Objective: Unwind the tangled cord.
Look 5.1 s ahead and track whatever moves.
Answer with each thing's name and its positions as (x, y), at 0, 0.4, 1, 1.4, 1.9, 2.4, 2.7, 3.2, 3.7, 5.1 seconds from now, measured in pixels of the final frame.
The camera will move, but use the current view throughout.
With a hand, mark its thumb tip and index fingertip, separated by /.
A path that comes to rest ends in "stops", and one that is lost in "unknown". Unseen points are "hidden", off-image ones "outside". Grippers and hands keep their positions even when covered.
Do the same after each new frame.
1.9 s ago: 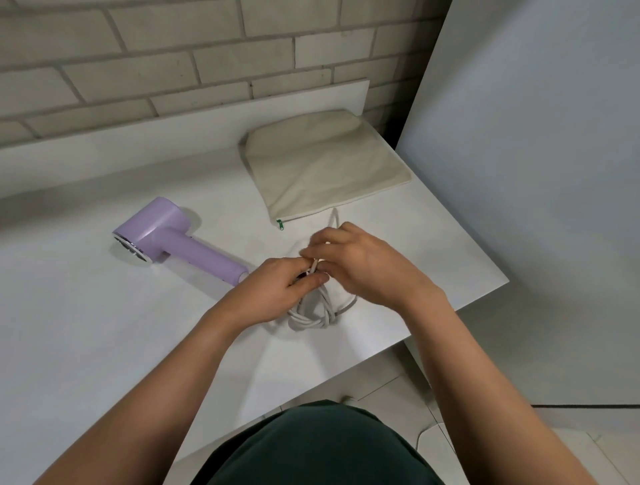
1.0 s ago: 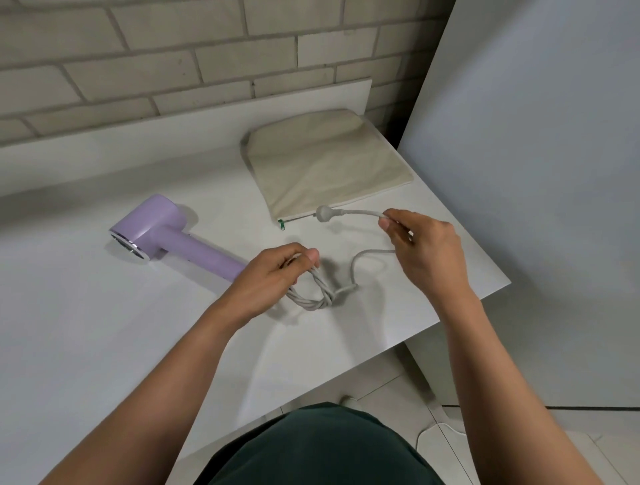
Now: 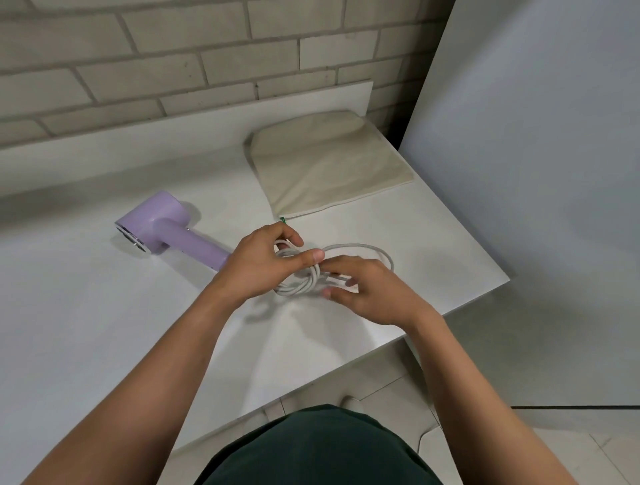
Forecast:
grey power cord with plug: (308, 274) (309, 267) (304, 255) (308, 263) (309, 262) (306, 263) (298, 260) (298, 262) (300, 264) (305, 255)
left hand: (324, 250)/(302, 247) (311, 238)/(294, 242) (289, 249)/(302, 244) (300, 253)/(310, 256) (289, 246)/(312, 243) (290, 245)/(312, 228) (287, 212)/(285, 211) (296, 238)/(300, 230) (266, 216)/(262, 187) (274, 199)/(272, 203)
right hand: (327, 290)/(315, 270) (325, 265)/(319, 262) (337, 253)/(323, 246) (324, 258)/(324, 246) (316, 255)/(309, 241) (310, 258)/(315, 269) (306, 257)/(305, 260) (309, 255)/(309, 262) (310, 257)/(307, 261) (315, 242)/(310, 251)

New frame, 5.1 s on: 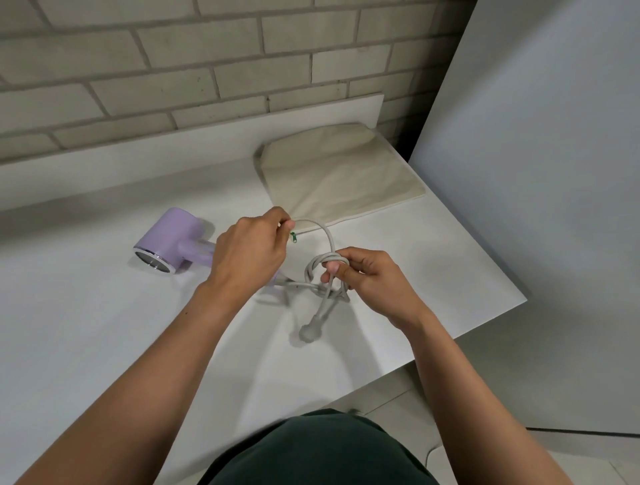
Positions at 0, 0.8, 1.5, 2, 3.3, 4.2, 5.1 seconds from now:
grey power cord with plug: (320, 276) (314, 281) (317, 279) (314, 277) (324, 272) (330, 275) (338, 270)
left hand: (289, 218)/(286, 222) (285, 231)/(285, 213) (291, 233)/(295, 234) (261, 257)/(268, 249) (301, 260)/(300, 243) (312, 275)/(319, 272) (322, 270)/(334, 262)
right hand: (330, 263)/(325, 272) (328, 275)/(323, 284) (335, 267)/(325, 258) (344, 257)/(337, 256) (360, 267)/(346, 263) (332, 273)/(322, 244) (358, 228)/(365, 230)

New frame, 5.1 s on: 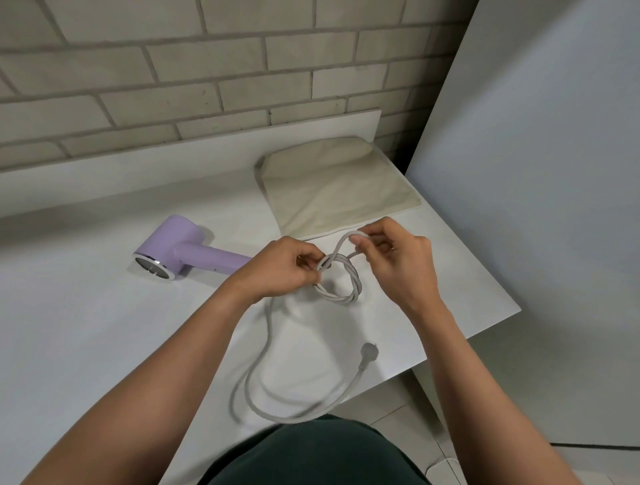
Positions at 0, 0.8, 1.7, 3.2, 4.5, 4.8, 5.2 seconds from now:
grey power cord with plug: (335, 277) (337, 268) (331, 274) (331, 259) (330, 271) (334, 279) (335, 282)
left hand: (319, 277)/(331, 269) (322, 256)/(326, 261) (328, 278)/(334, 271) (324, 236)/(317, 246) (324, 252)/(321, 260) (332, 265)/(314, 272) (331, 270)/(322, 275)
right hand: (355, 235)/(362, 237) (362, 243)/(346, 214) (402, 198)/(396, 205) (425, 192)/(421, 198) (333, 251)/(324, 238) (362, 201)/(359, 196) (343, 243)/(336, 235)

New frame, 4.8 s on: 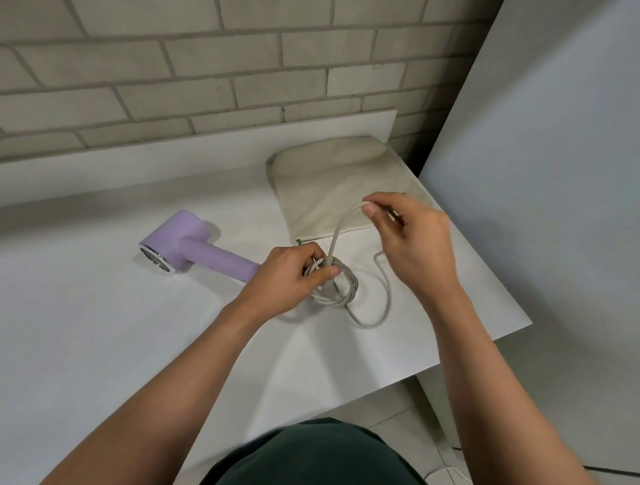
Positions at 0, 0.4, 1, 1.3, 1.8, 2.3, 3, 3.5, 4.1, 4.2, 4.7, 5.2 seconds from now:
left hand: (337, 267)/(318, 272) (335, 271)/(326, 276) (323, 275)/(329, 273) (317, 282)/(325, 280) (325, 271)/(333, 258) (316, 262)/(329, 244) (327, 257)/(329, 248) (336, 268)/(335, 259) (328, 260)/(331, 270) (324, 258)/(316, 273) (324, 257)/(325, 256) (332, 267)/(323, 265)
right hand: (369, 203)/(367, 198) (348, 246)/(342, 237) (420, 250)/(414, 243) (388, 290)/(382, 289) (333, 268)/(346, 271) (348, 267)/(335, 247) (378, 245)/(380, 234) (344, 242)/(343, 247) (380, 238)/(350, 201) (352, 253)/(326, 236) (387, 209)/(382, 210) (336, 250)/(336, 250)

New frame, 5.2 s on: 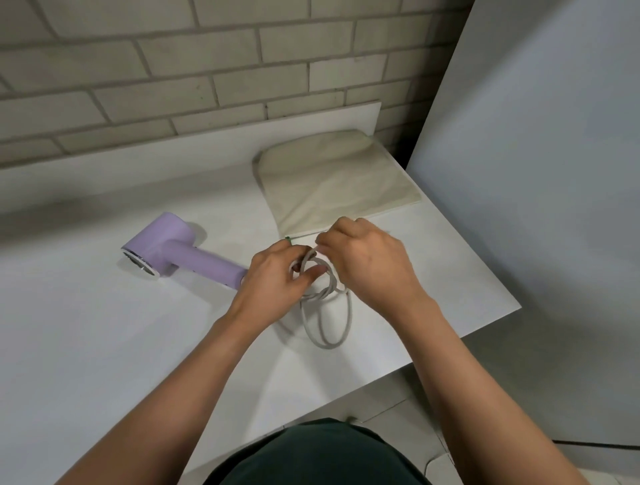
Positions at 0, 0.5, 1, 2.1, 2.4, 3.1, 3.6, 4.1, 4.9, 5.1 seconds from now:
grey power cord with plug: (321, 283) (323, 284) (318, 287) (313, 290) (318, 289) (319, 293) (314, 287) (313, 280) (303, 280) (305, 285)
left hand: (321, 263)/(312, 261) (316, 263)/(321, 267) (321, 267)/(312, 278) (321, 273)/(316, 271) (322, 265)/(317, 282) (314, 269)/(312, 271) (307, 265)/(308, 258) (305, 252)/(310, 251) (310, 245)/(311, 263) (319, 261)/(311, 279)
right hand: (323, 245)/(324, 246) (405, 204)/(403, 195) (328, 261)/(317, 254) (331, 234)/(330, 229) (345, 234)/(340, 213) (364, 247)/(364, 248) (357, 286)/(351, 289) (338, 300)/(323, 289) (322, 282)/(318, 275) (315, 283)/(318, 277)

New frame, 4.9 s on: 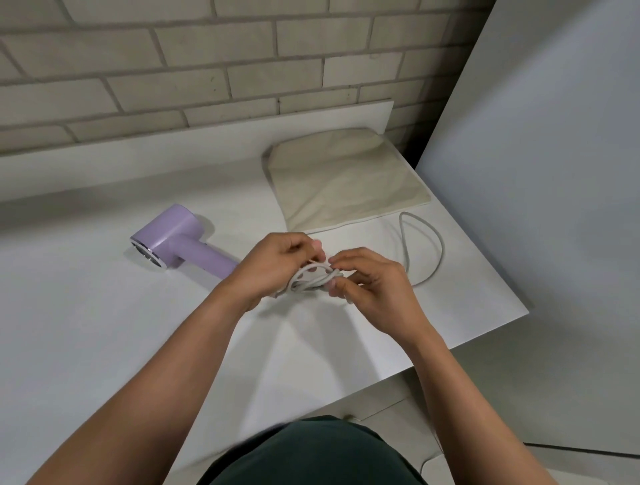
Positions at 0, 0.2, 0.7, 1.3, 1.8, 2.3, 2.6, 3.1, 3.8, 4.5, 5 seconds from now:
left hand: (323, 243)/(323, 261) (332, 260)/(323, 278) (299, 228)/(302, 243) (314, 238)/(314, 239) (316, 256)/(325, 239) (270, 206)/(266, 212) (277, 231)/(290, 186) (302, 204)/(305, 206) (281, 234)/(312, 194) (284, 244)/(293, 208) (286, 204)/(285, 203)
right hand: (333, 281)/(330, 273) (327, 282)/(329, 276) (331, 271)/(331, 267) (332, 271)/(332, 267) (328, 274)/(327, 272) (336, 272)/(333, 268) (333, 271)/(328, 268) (336, 268)/(332, 264) (329, 264)/(330, 265) (332, 270)/(327, 269) (340, 263)/(332, 265)

